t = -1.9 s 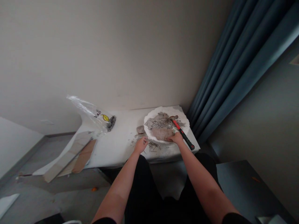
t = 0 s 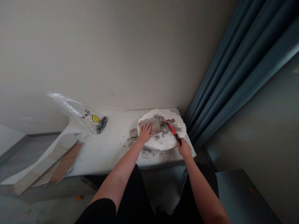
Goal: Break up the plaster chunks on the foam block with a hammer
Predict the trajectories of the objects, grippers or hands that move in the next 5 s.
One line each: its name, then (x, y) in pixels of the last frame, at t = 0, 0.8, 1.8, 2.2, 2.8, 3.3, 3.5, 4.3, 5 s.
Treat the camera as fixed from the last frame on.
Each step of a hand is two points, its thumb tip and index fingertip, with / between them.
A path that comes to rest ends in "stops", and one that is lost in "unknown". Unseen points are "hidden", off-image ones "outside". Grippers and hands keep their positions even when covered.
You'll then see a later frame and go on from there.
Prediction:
red and black claw hammer: (175, 133) (175, 132) (175, 131) (176, 131) (181, 128) (183, 128) (184, 128) (187, 129) (182, 134)
left hand: (155, 133)/(152, 125) (164, 146)/(167, 137) (162, 134)/(164, 129) (162, 133)/(164, 127) (165, 136)/(167, 130) (180, 139)/(181, 133) (175, 130)/(175, 123) (171, 145)/(176, 136) (162, 137)/(165, 130)
right hand: (178, 143)/(180, 140) (178, 140)/(179, 137) (177, 139)/(178, 136) (178, 139)/(179, 137) (183, 137)/(184, 136) (184, 136)/(185, 135) (185, 136)/(186, 135) (187, 137)/(188, 136) (183, 142)/(182, 142)

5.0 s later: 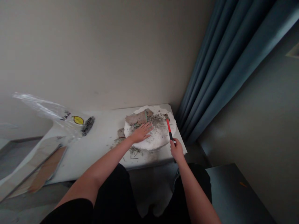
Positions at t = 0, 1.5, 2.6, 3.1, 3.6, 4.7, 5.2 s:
short brown cardboard strip: (47, 169) (40, 171) hidden (42, 168) (68, 148) (135, 140) (125, 138)
left hand: (150, 136)/(153, 128) (58, 174)/(48, 175) unknown
right hand: (171, 140)/(170, 139) (170, 147)/(173, 142) (172, 147)/(176, 143) (171, 147)/(175, 142) (171, 146)/(174, 142) (169, 145)/(171, 141) (168, 144)/(170, 141)

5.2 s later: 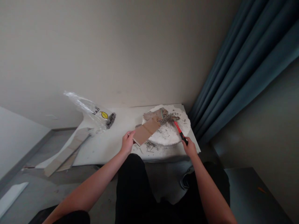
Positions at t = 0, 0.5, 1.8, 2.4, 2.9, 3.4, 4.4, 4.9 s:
short brown cardboard strip: (146, 131) (165, 133) stops
left hand: (135, 132)/(135, 133) (154, 129)/(153, 130) (137, 148)/(138, 146) (139, 146)/(141, 145) (156, 135)/(157, 135) (154, 129)/(155, 129) stops
right hand: (183, 141)/(184, 138) (189, 142)/(190, 138) (186, 146)/(189, 141) stops

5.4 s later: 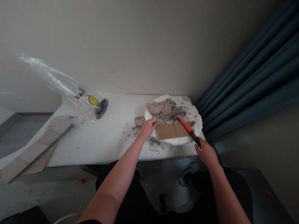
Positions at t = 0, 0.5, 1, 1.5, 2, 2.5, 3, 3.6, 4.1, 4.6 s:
red and black claw hammer: (190, 131) (189, 131) (189, 131) (190, 130) (181, 131) (174, 133) (172, 134) (195, 134) (201, 147) (191, 142)
right hand: (197, 144)/(198, 138) (195, 144)/(197, 137) (194, 144)/(197, 137) (194, 141)/(196, 137) (184, 144)/(181, 140) (177, 145)/(174, 136) (174, 147)/(172, 135) (196, 146)/(197, 136) (204, 159)/(205, 148) unknown

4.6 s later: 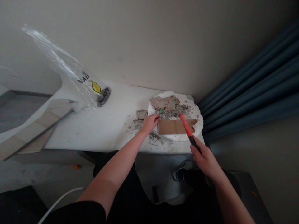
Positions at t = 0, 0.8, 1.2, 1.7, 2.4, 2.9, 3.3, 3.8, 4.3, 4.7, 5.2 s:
red and black claw hammer: (191, 140) (175, 129) (172, 132) (197, 131) (199, 143) (186, 135) (174, 128) (175, 127) (178, 130) (176, 128) (172, 129)

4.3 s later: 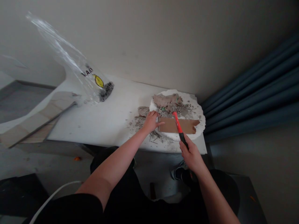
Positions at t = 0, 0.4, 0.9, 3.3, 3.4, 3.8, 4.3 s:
red and black claw hammer: (179, 129) (177, 127) (173, 128) hidden (175, 121) (177, 119) (173, 127)
left hand: (164, 122)/(160, 117) (162, 117)/(161, 117) (161, 117)/(161, 119) (162, 131)/(164, 119) stops
right hand: (181, 142)/(179, 132) (179, 140)/(177, 131) (175, 141)/(174, 129) unknown

